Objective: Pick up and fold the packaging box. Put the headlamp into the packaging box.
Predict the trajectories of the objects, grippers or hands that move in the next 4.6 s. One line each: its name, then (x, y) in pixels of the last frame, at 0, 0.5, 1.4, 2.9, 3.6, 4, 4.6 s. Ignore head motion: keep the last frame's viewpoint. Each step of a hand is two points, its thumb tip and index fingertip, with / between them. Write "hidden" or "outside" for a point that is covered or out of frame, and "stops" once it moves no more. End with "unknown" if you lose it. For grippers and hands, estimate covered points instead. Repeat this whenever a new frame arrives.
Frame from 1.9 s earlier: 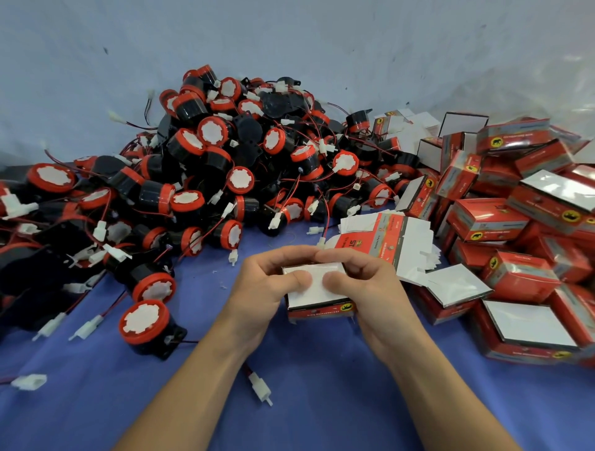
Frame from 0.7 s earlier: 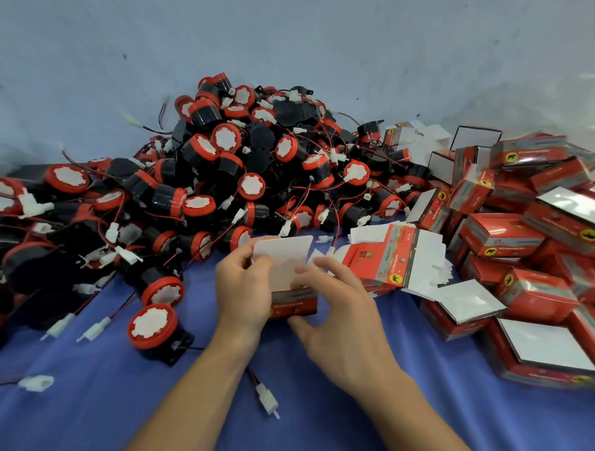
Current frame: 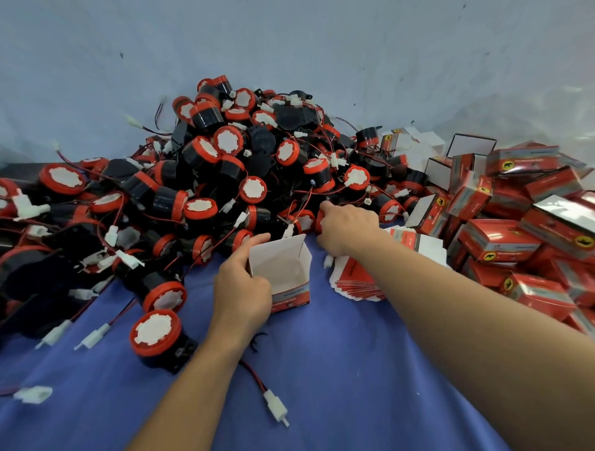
red and white packaging box: (282, 277) (285, 278) (291, 281) (293, 310) (310, 294) (305, 300) (308, 294)
red and black round headlamp: (324, 219) (341, 215) (401, 198) (296, 274) (300, 292) stops
left hand: (251, 281)/(267, 234) (257, 283)/(280, 247) (265, 284)/(290, 245) (288, 313)/(318, 257) (298, 298)/(315, 257) (303, 297)/(314, 259) (305, 294)/(313, 257)
right hand: (323, 231)/(326, 212) (315, 231)/(322, 217) (393, 211)/(411, 153) (316, 309)/(314, 267) (367, 295)/(367, 264) (328, 281)/(330, 289) (340, 289)/(343, 299)

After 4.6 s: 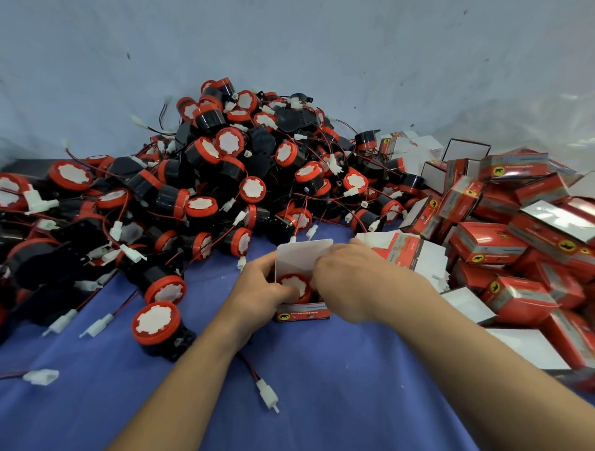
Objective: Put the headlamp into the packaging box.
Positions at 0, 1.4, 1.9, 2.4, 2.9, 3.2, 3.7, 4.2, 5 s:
left hand: (299, 290)/(307, 255) (302, 287)/(316, 269) stops
right hand: (332, 286)/(334, 295) (318, 269)/(323, 265) (315, 280)/(304, 274) (333, 266)/(320, 272) (343, 286)/(336, 296) (323, 277)/(311, 275) (332, 262)/(324, 266) (327, 273)/(325, 275) (329, 283)/(333, 250)

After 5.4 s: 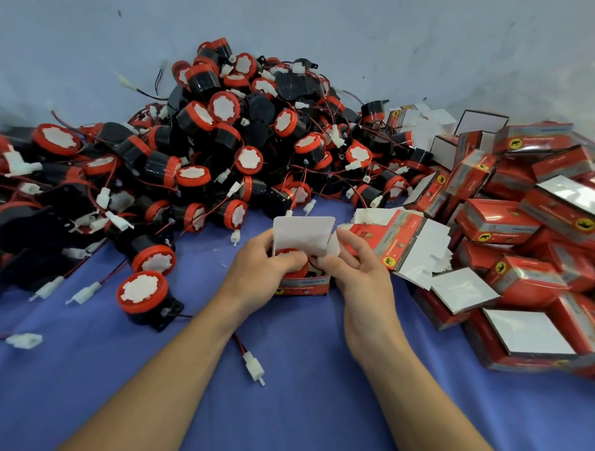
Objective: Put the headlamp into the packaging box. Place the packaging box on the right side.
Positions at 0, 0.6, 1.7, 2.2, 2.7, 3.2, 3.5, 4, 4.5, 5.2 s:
red and white packaging box: (303, 263) (292, 254) (301, 276) (305, 278) (298, 282) (300, 279) (299, 279) (307, 259) (308, 274) hidden
left hand: (304, 250)/(309, 236) (295, 233)/(263, 209) (266, 285)/(311, 253) (303, 275)/(314, 246) (302, 277)/(315, 252) (299, 275)/(313, 253) (292, 266)/(303, 238) (301, 281)/(297, 222) (289, 286)/(303, 246) (280, 272)/(300, 257)
right hand: (323, 259)/(331, 229) (306, 273)/(306, 242) (333, 271)/(303, 245) (316, 279)/(308, 249) (321, 271)/(311, 254) (322, 275)/(317, 245) (323, 276)/(318, 244) (322, 291)/(321, 248) (306, 293)/(311, 265) (389, 232)/(392, 209)

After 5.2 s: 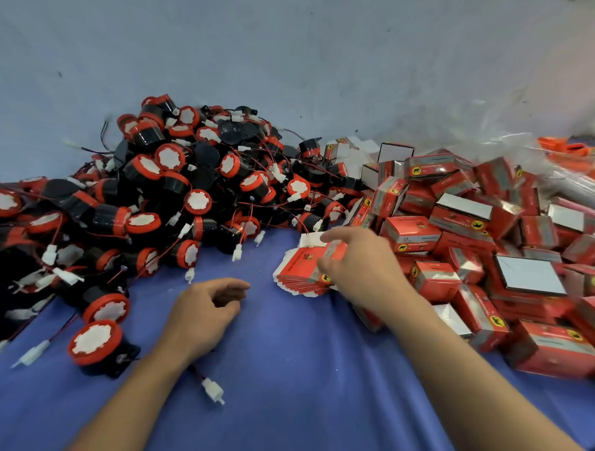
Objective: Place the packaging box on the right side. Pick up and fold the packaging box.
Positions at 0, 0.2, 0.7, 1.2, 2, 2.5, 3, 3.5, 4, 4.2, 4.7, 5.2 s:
red and white packaging box: (316, 260) (319, 259) (325, 227) (312, 189) (244, 275) (248, 268) (235, 277) (225, 275) (238, 286) (242, 282) (235, 284) (231, 288)
left hand: (234, 303)/(250, 286) (229, 305)/(250, 289) (230, 306)/(250, 288) (235, 303)/(251, 287) (205, 276)/(227, 269) (227, 277)/(238, 262) (224, 273)/(220, 267) (215, 286)/(205, 299) (216, 303)/(231, 252) (224, 277)/(234, 245) (239, 280)/(239, 252) (225, 282)/(228, 243)
right hand: (322, 255)/(324, 235) (313, 281)/(325, 251) (352, 228)/(335, 220) (346, 182)/(327, 178) (277, 286)/(262, 277) (282, 281)/(265, 278) (256, 296)/(281, 324) (240, 308)/(245, 296) (284, 279)/(267, 266) (291, 277)/(274, 270) (273, 264)/(259, 264) (258, 270)/(238, 277)

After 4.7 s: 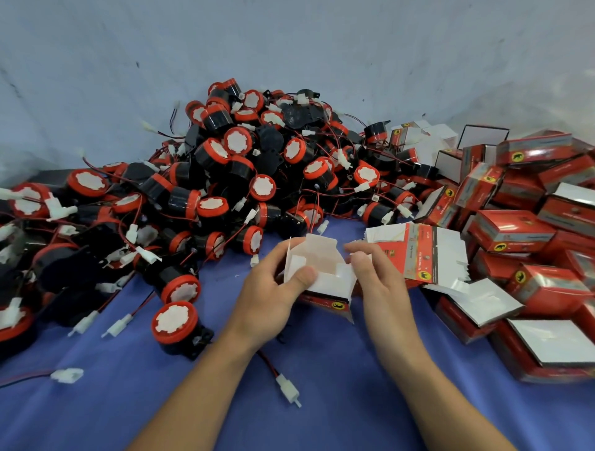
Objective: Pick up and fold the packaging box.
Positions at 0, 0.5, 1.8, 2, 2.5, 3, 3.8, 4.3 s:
red and white packaging box: (321, 276) (314, 280) (315, 301) (315, 301) (316, 301) (288, 284) (293, 267) (303, 272)
left hand: (314, 271)/(312, 241) (297, 272)/(300, 231) (303, 300)/(320, 283) (305, 295)/(311, 241) (310, 282)/(313, 253) (277, 266)/(275, 227) (278, 261)/(293, 254) (272, 275)/(297, 257)
right hand: (353, 256)/(336, 255) (335, 262)/(312, 268) (324, 294)/(325, 249) (328, 292)/(327, 258) (317, 288)/(317, 281) (318, 315)/(301, 314) (296, 305)/(285, 277) (295, 299)/(300, 277)

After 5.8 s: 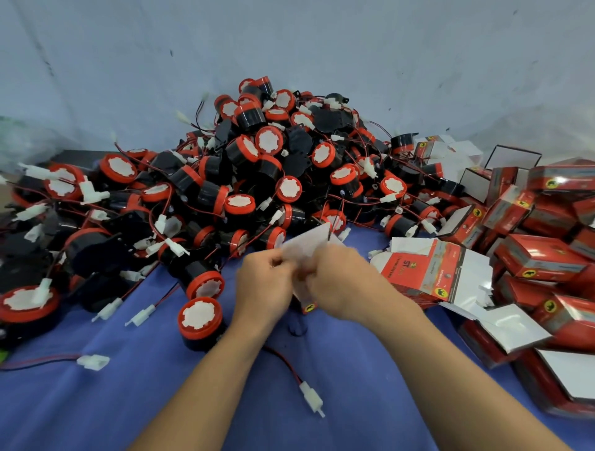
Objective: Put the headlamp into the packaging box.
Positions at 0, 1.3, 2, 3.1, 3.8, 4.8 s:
red and white packaging box: (307, 265) (318, 292) (323, 290) (327, 290) (325, 286) (327, 284)
red and black round headlamp: (333, 221) (358, 217) (313, 298) (319, 291) stops
left hand: (293, 264)/(295, 277) (304, 262)/(288, 283) (314, 285)/(334, 268) (309, 281)/(325, 263) (312, 282)/(319, 259) (312, 279)/(319, 257)
right hand: (313, 275)/(314, 288) (321, 229)/(351, 206) (341, 312)/(331, 295) (372, 242)/(371, 242) (354, 281)/(341, 284) (351, 282)/(339, 288)

